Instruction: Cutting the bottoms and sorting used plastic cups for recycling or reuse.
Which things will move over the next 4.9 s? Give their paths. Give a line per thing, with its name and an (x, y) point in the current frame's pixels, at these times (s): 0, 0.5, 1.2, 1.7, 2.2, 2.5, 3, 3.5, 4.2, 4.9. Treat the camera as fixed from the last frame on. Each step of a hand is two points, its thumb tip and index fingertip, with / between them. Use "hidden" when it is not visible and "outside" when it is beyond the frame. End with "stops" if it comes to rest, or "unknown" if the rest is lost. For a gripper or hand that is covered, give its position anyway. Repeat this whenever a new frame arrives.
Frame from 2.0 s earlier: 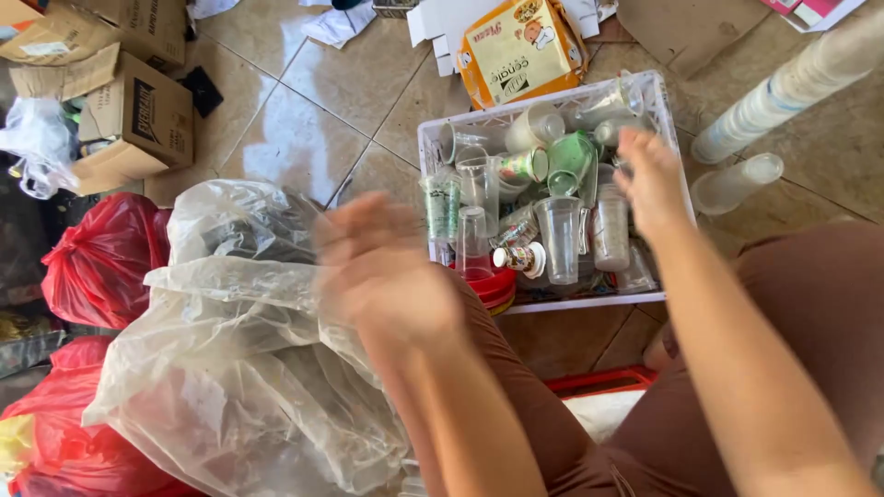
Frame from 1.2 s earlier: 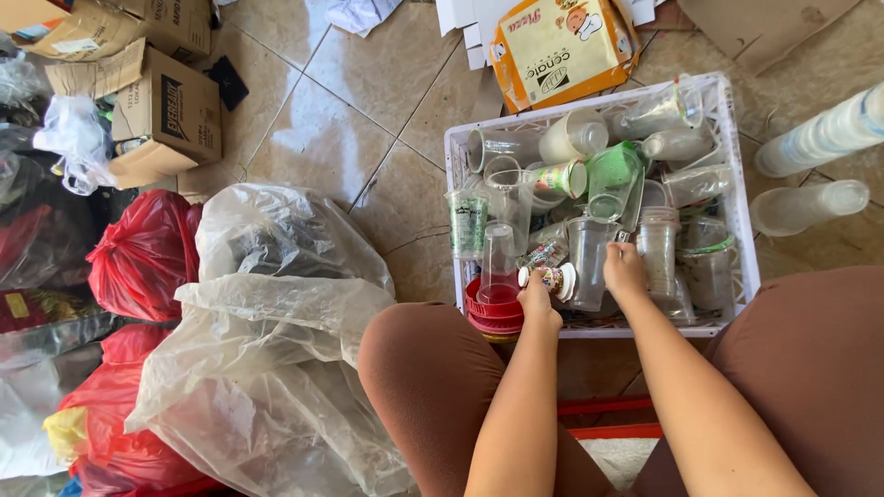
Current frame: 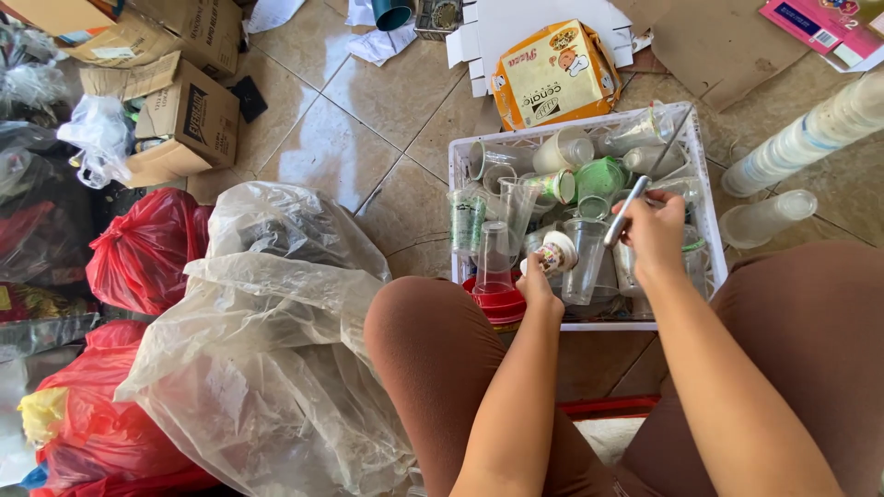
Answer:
white printed plastic cup: (551, 255) (573, 275) (616, 270) (628, 259) (606, 249) (604, 251) (552, 253) (568, 262) (571, 268) (566, 270)
steel kitchen knife: (644, 182) (683, 249) (749, 237) (767, 240) (745, 229) (738, 230) (640, 264) (642, 280) (636, 288) (636, 291)
left hand: (542, 246)/(528, 263) (546, 284)/(580, 278) (574, 271)/(594, 258) (582, 255)/(644, 253) (597, 264)/(629, 254) (595, 265)/(619, 252) (614, 293)/(530, 229) (625, 314)/(547, 234) (627, 312)/(567, 235) (623, 316)/(565, 237)
right hand: (627, 208)/(652, 192) (676, 284)/(655, 272) (663, 288)/(695, 276) (670, 277)/(709, 283) (655, 273)/(695, 281) (654, 277)/(689, 285) (660, 280)/(639, 296) (651, 294)/(645, 284) (645, 301)/(635, 291) (645, 303)/(638, 293)

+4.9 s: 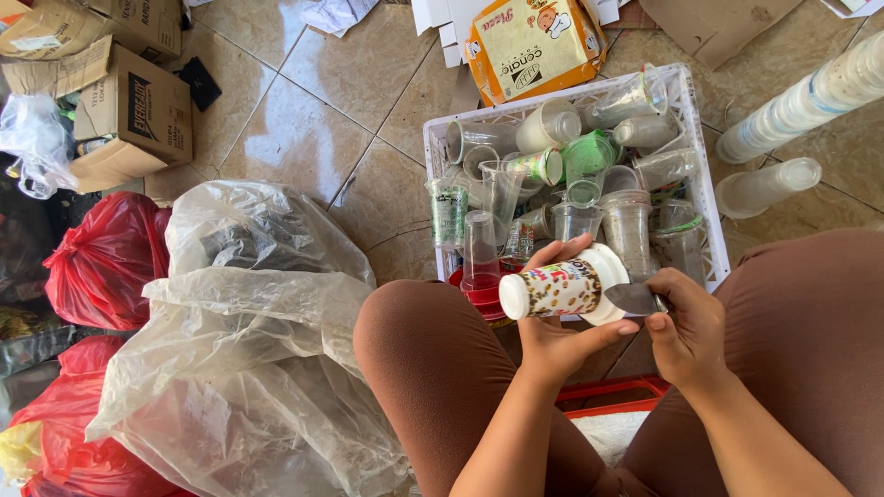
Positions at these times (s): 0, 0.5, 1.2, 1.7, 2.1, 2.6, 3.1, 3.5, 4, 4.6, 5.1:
white printed plastic cup: (564, 289) (557, 291) (554, 286) (543, 276) (545, 277) (554, 280) (543, 284) (567, 289) (554, 267) (546, 265) (556, 272)
steel kitchen knife: (638, 300) (636, 297) (635, 296) (632, 292) (628, 291) (627, 293) (622, 288) (628, 285) (622, 280) (613, 285) (618, 287)
left hand: (627, 334)/(559, 246) (622, 336)/(554, 248) (617, 326)/(546, 243) (599, 323)/(549, 236) (598, 323)/(543, 241) (599, 324)/(551, 245) (590, 321)/(533, 248) (601, 326)/(569, 257) (588, 320)/(541, 240) (592, 311)/(544, 237) (597, 317)/(553, 240)
right hand: (649, 314)/(640, 300) (647, 314)/(641, 300) (653, 314)/(646, 295) (641, 308)/(635, 295) (642, 308)/(635, 298) (638, 308)/(640, 296) (634, 303)/(635, 302) (641, 305)/(636, 295) (637, 301)/(625, 303) (631, 307)/(622, 304) (631, 309)/(626, 300)

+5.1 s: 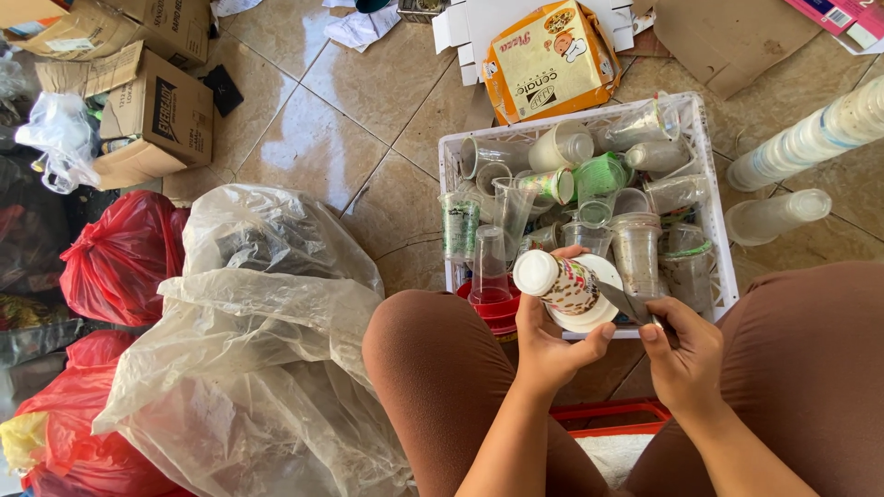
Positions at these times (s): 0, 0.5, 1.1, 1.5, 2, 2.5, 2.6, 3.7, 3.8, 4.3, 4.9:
white printed plastic cup: (568, 286) (537, 280) (594, 295) (581, 288) (567, 284) (597, 290) (588, 288) (544, 259) (541, 255) (594, 270) (575, 258)
steel kitchen knife: (628, 304) (616, 300) (634, 292) (632, 290) (628, 289) (644, 288) (636, 283) (617, 290) (613, 289) (643, 288) (631, 288)
left hand: (607, 333)/(567, 254) (583, 321)/(529, 247) (621, 330)/(586, 258) (613, 329)/(576, 250) (606, 326)/(563, 249) (621, 332)/(596, 252) (615, 328)/(585, 249) (574, 318)/(514, 245) (563, 310)/(507, 237) (614, 324)/(555, 230) (583, 316)/(541, 239)
right hand: (641, 326)/(636, 317) (631, 321)/(634, 319) (645, 318)/(643, 309) (646, 317)/(635, 319) (645, 315)/(635, 317) (655, 309)/(641, 310) (651, 309)/(639, 314) (631, 306)/(615, 317) (628, 308)/(613, 317) (653, 302)/(624, 313) (650, 305)/(624, 319)

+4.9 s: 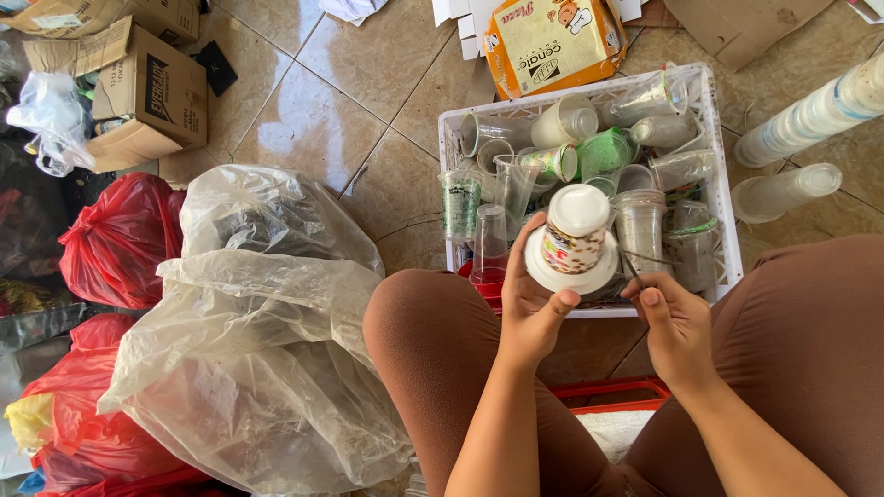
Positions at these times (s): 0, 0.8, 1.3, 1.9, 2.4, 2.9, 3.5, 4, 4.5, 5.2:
white printed plastic cup: (573, 239) (560, 237) (609, 249) (605, 244) (579, 236) (612, 248) (640, 252) (633, 268) (583, 253) (560, 249)
steel kitchen knife: (631, 269) (631, 268) (658, 262) (655, 254) (647, 262) (666, 257) (680, 261) (676, 241) (650, 298) (647, 290)
left hand: (581, 298)/(539, 219) (582, 297)/(527, 218) (619, 308)/(574, 217) (602, 307)/(577, 223) (577, 299)/(552, 228) (613, 310)/(588, 226) (623, 308)/(595, 220) (586, 278)/(602, 250) (548, 259)/(564, 236) (531, 264)/(553, 238)
right hand: (650, 287)/(623, 301) (644, 283)/(621, 301) (666, 276)/(638, 308) (667, 281)/(653, 310) (662, 276)/(624, 300) (677, 283)/(643, 295) (688, 282)/(646, 281) (648, 301)/(643, 281) (625, 299)/(623, 303) (620, 296)/(622, 293)

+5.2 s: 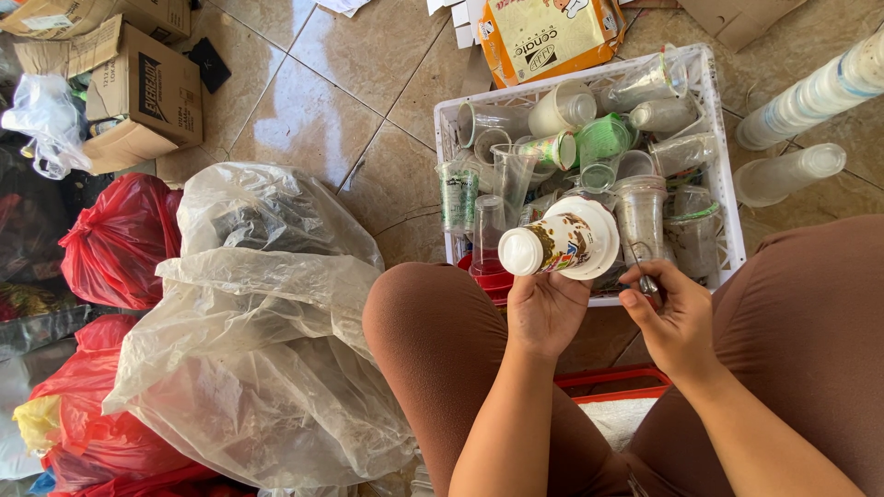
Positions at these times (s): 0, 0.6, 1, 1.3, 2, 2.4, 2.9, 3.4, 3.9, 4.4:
white printed plastic cup: (558, 242) (555, 247) (548, 243) (557, 240) (525, 241) (525, 241) (560, 245) (510, 257) (532, 264) (561, 263)
steel kitchen knife: (646, 282) (627, 274) (622, 272) (624, 274) (608, 275) (610, 272) (615, 272) (608, 273) (616, 277) (617, 274)
left hand: (529, 258)/(550, 231) (521, 259)/(551, 233) (524, 257)/(545, 234) (536, 255)/(551, 230) (504, 257)/(523, 231) (503, 257)/(515, 232) (528, 255)/(541, 240) (485, 264)/(516, 239) (490, 265)/(527, 245) (528, 254)/(552, 233)

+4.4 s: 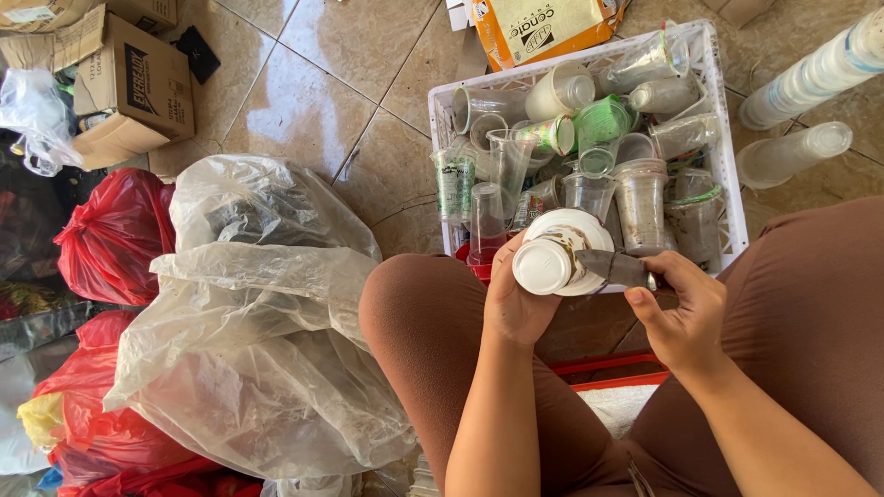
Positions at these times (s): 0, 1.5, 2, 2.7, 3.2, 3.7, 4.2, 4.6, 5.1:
white printed plastic cup: (559, 257) (553, 261) (533, 275) (546, 289) (520, 294) (523, 293) (495, 292) (512, 292) (529, 299)
steel kitchen knife: (617, 268) (614, 271) (615, 273) (615, 288) (599, 286) stops
left hand: (526, 248)/(551, 226) (518, 244)/(540, 225) (528, 253)/(557, 237) (525, 265)/(556, 249) (497, 271)/(502, 261) (514, 258)/(530, 236) (492, 256)/(505, 251) (512, 259)/(538, 246) (530, 266)/(544, 257)
right hand: (627, 290)/(631, 277) (622, 290)/(631, 276) (626, 293)/(629, 276) (626, 304)/(628, 283) (611, 301)/(626, 278) (600, 307)/(622, 282) (601, 306)/(624, 282) (605, 301)/(632, 278) (612, 305)/(628, 280)

